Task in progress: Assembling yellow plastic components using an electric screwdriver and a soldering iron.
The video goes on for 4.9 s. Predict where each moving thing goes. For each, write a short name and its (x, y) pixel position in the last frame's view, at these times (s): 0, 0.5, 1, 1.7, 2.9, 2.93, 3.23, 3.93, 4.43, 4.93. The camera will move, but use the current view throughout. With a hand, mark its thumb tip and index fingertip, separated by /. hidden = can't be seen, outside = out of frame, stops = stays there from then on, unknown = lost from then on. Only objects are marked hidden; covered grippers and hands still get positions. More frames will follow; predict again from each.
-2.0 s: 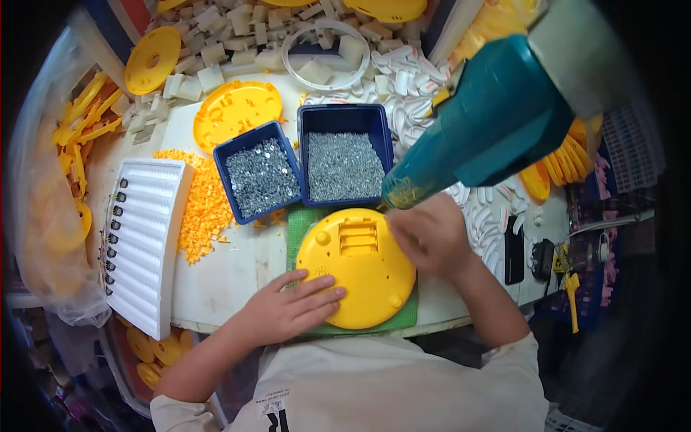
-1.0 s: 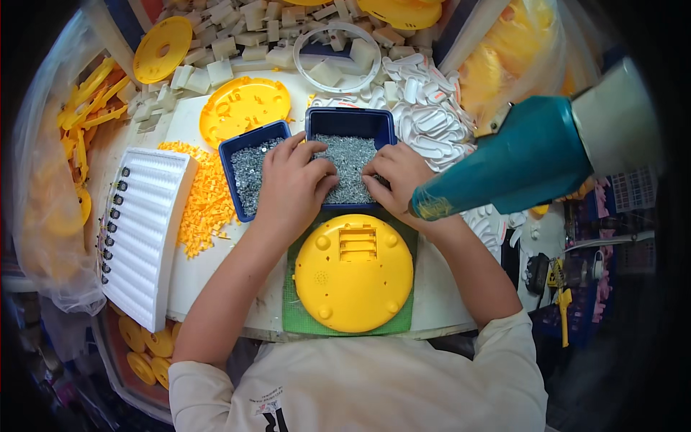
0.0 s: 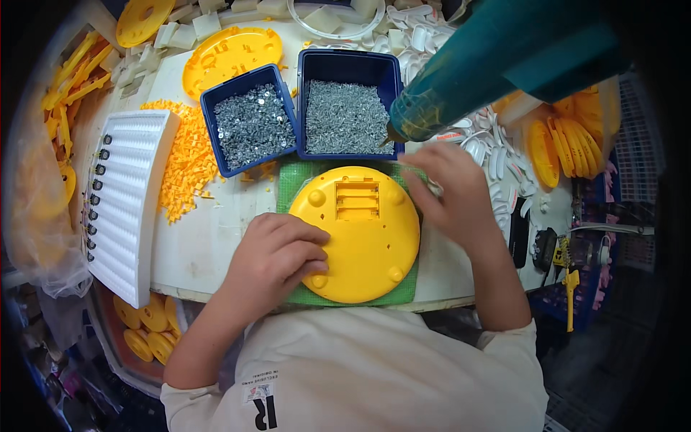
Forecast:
left hand: (319, 263)/(316, 252) (323, 270)/(322, 259) (325, 170)/(328, 153) (323, 157)/(321, 149) (307, 195)/(322, 177) (304, 197)/(322, 177) (312, 148)/(317, 129) (322, 131)/(320, 121) (314, 143)/(304, 138) (293, 224)/(284, 226)
right hand: (407, 181)/(405, 162) (370, 124)/(371, 118) (394, 152)/(398, 146) (406, 185)/(398, 172) (434, 213)/(435, 205) (434, 218)/(435, 211) (433, 234)/(436, 230) (431, 238)/(432, 231) (361, 135)/(363, 125) (354, 128)/(357, 121)

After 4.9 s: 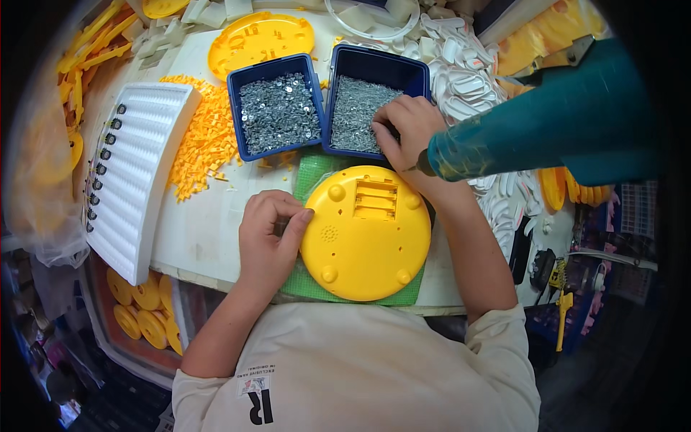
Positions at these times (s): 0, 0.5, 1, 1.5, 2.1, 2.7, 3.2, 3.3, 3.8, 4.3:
teal electric screwdriver: (545, 127) (545, 127) (545, 127) (545, 127) (545, 127) (526, 134) (451, 319) (430, 331) (384, 349) (453, 351)
left hand: (306, 215)/(297, 216) (316, 177)/(327, 162) (359, 120)/(356, 113) (348, 145)/(351, 139) (313, 283)/(317, 280) (281, 290)/(288, 286) (292, 328)/(293, 334) (291, 329)/(293, 336) (308, 319)/(310, 310) (322, 313)/(316, 307)
right hand: (377, 127)/(381, 122) (383, 125)/(385, 114) (414, 142)/(418, 137) (401, 301)/(404, 293) (462, 252)/(474, 230) (633, 207)/(514, 79) (455, 359)/(386, 271) (417, 351)/(353, 288) (376, 352)/(314, 314) (493, 374)/(409, 309)

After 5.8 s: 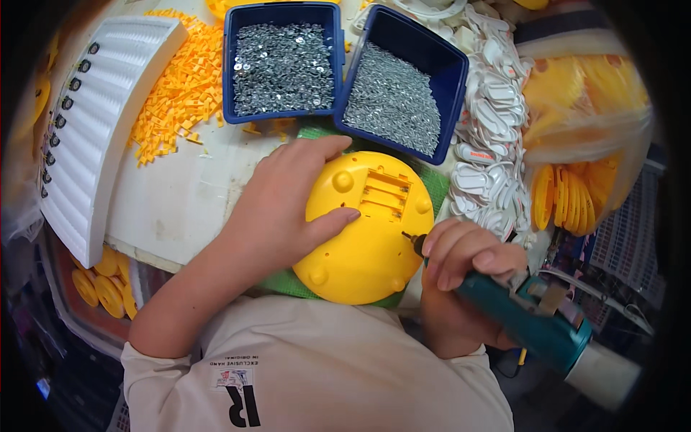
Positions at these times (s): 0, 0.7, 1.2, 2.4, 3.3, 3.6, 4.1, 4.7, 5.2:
round yellow toy housing with battery compartment: (365, 227) (366, 227) (372, 226) (356, 229) (359, 233) (360, 233) (360, 241) (355, 241) (343, 221)
teal electric screwdriver: (516, 310) (472, 366) (426, 391) (450, 290) (501, 181) (494, 182) (531, 221) (512, 207) (503, 277)
left hand: (348, 213)/(343, 144) (352, 212)/(348, 142) (357, 213)/(352, 140) (329, 227)/(303, 155) (366, 197)/(359, 145) (364, 199)/(358, 144) (414, 221)/(427, 171) (416, 217)/(415, 167) (405, 267)/(419, 234)
right hand: (528, 346)/(483, 262) (375, 359)/(416, 331) (333, 362)/(345, 345) (377, 308)/(297, 223) (534, 211)/(426, 100) (528, 218)/(422, 93) (563, 261)/(527, 157) (548, 268)/(512, 160) (528, 322)/(510, 243)

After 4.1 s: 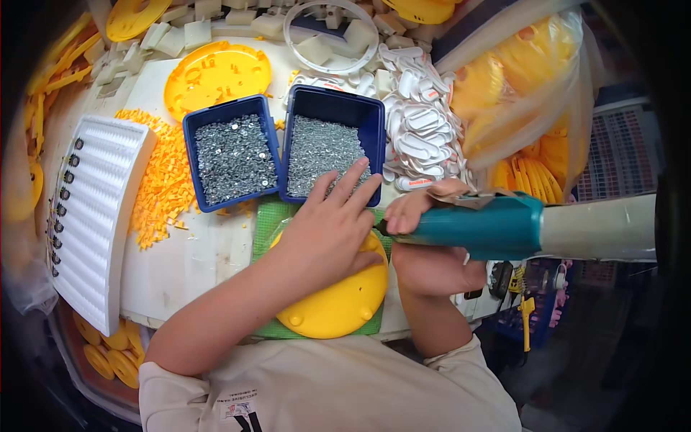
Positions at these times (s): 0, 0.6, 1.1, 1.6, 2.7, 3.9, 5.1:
round yellow toy housing with battery compartment: (333, 283) (333, 285) (321, 272) (322, 272) (326, 270) (349, 288) (312, 333)
teal electric screwdriver: (470, 227) (459, 223) (473, 287) (473, 290) (458, 374) (552, 184) (506, 167)
left hand: (370, 256)/(371, 212) (373, 252)/(362, 211) (376, 296)/(381, 265) (377, 295)/(380, 266) (326, 330)/(347, 292) (325, 338)/(323, 284) (287, 371)/(299, 373)
right hand: (496, 252)/(436, 178) (482, 263)/(426, 185) (489, 314)/(450, 252) (483, 325)/(452, 251) (463, 385)/(415, 326) (553, 267)/(516, 168) (413, 304)/(390, 277)

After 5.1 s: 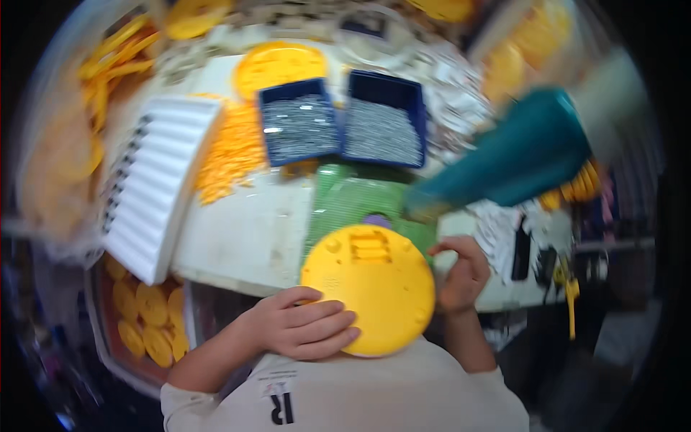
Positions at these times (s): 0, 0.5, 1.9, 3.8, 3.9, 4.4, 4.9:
round yellow toy housing with battery compartment: (367, 289) (110, 312) hidden hidden hidden hidden hidden
open yellow round shell: (280, 66) (280, 66) (280, 66) (283, 64) (281, 64) (343, 199) (376, 240)
left hand: (336, 331)/(349, 331) (113, 349)/(113, 343) (137, 281)/(132, 283) (246, 103)/(249, 95) (243, 91)/(243, 86) (284, 259)/(286, 248) (362, 113)/(360, 87)
right hand: (467, 262)/(444, 239) (392, 269)/(390, 269) (327, 288)/(326, 286) (370, 256)/(372, 253) (370, 256)/(373, 252) (423, 240)/(405, 214) (419, 250)/(426, 225)

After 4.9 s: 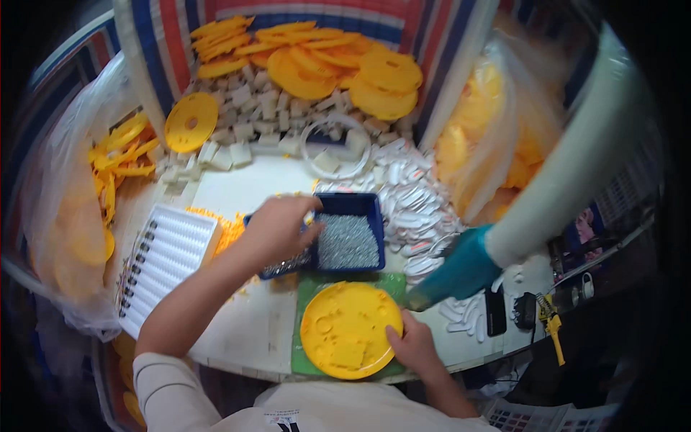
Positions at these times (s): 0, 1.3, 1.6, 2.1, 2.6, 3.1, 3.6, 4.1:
small white plastic gearbox: (326, 162) (354, 354) (351, 356) (356, 355) (357, 356) (356, 353) (368, 335) (342, 338)
left hand: (318, 233)/(315, 211) (312, 295)/(324, 267) (269, 176)/(274, 162) (272, 169)/(279, 165) (316, 165)/(317, 164) (305, 160)/(308, 161) (290, 182)/(298, 178) (328, 349)/(329, 307)
right hand: (389, 331)/(392, 308) (363, 356)/(362, 350) (362, 355)/(363, 350) (363, 354)/(365, 350) (365, 355)/(366, 350) (363, 349)/(365, 345) (380, 342)/(379, 337) (358, 345)/(347, 337)

